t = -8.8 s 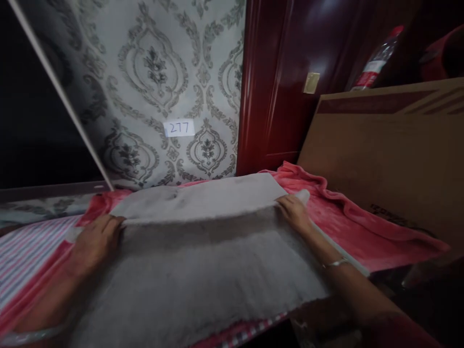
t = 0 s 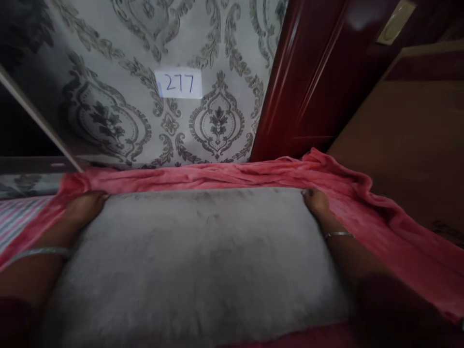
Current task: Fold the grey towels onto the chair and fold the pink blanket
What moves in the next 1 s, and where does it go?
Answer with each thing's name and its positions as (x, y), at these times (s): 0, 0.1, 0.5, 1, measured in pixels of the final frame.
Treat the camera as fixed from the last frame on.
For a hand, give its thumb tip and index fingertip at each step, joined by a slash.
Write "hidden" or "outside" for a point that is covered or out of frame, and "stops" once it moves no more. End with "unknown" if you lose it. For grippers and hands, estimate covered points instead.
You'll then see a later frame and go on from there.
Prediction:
grey towel: (203, 256) (210, 255) (216, 249) (218, 247)
left hand: (109, 193)/(109, 200) (113, 194)/(108, 199) (174, 196)/(171, 195) (186, 192)/(185, 194)

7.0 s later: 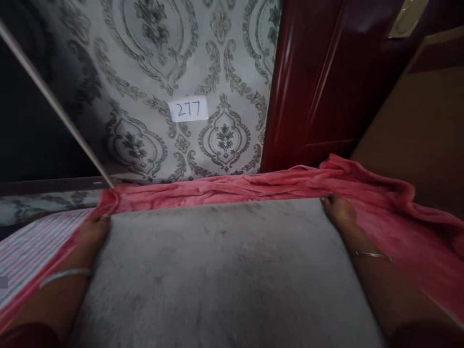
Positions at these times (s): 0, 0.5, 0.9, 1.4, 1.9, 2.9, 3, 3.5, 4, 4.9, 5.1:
grey towel: (221, 269) (223, 283) stops
left hand: (115, 211)/(112, 216) (218, 243)/(225, 225) (183, 218)/(186, 205) (196, 271)/(203, 242) (113, 257)/(115, 240) unknown
right hand: (324, 199)/(325, 199) (245, 238)/(235, 220) (282, 208)/(280, 197) (256, 254)/(247, 231) (343, 236)/(340, 221) (297, 247)/(295, 225) (305, 242)/(302, 222) (343, 259)/(337, 235) (351, 267)/(344, 242) unknown

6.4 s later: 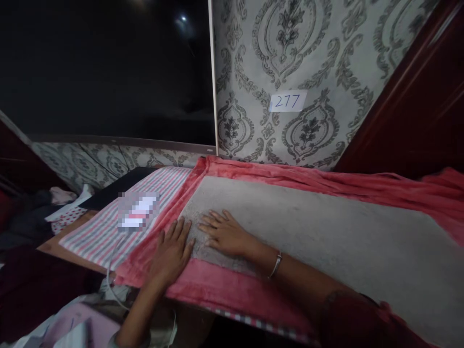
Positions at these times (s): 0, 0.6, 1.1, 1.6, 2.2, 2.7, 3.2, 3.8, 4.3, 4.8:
left hand: (191, 240)/(190, 223) (190, 239)/(190, 222) (189, 238)/(190, 222) (203, 226)/(203, 210) (252, 229)/(252, 213) (302, 245)/(311, 230) (301, 246)/(314, 231) (301, 249)/(316, 233) (289, 233)/(289, 215) (284, 223)/(278, 206)
right hand: (206, 242)/(199, 223) (222, 215)/(219, 200) (271, 189)/(272, 182) (267, 230)/(261, 211) (370, 217)/(368, 206) (389, 235)/(381, 218) (337, 221)/(329, 204) (388, 203)/(388, 196) (309, 205)/(303, 194) (304, 198)/(302, 188)

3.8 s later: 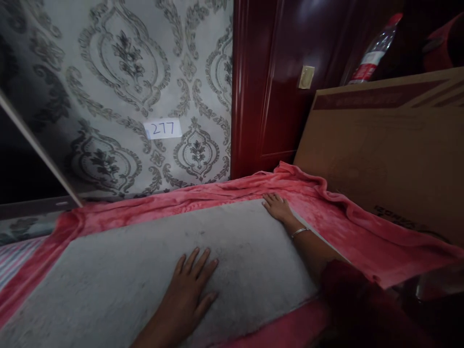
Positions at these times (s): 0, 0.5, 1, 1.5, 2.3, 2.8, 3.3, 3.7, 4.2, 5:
left hand: (211, 292)/(219, 263) (199, 278)/(197, 253) (188, 271)/(184, 249) (178, 270)/(166, 250) (176, 263)/(166, 246) (200, 280)/(202, 253) (187, 285)/(190, 255) (152, 335)/(154, 292) (155, 337)/(156, 294) outside/(78, 342)
right hand: (264, 202)/(264, 195) (215, 230)/(211, 218) (209, 225)/(207, 213) (216, 214)/(216, 205) (299, 223)/(300, 212) (308, 246)/(303, 230) (311, 246)/(306, 232) (180, 334)/(172, 291) (283, 245)/(279, 228) (178, 287)/(171, 265)

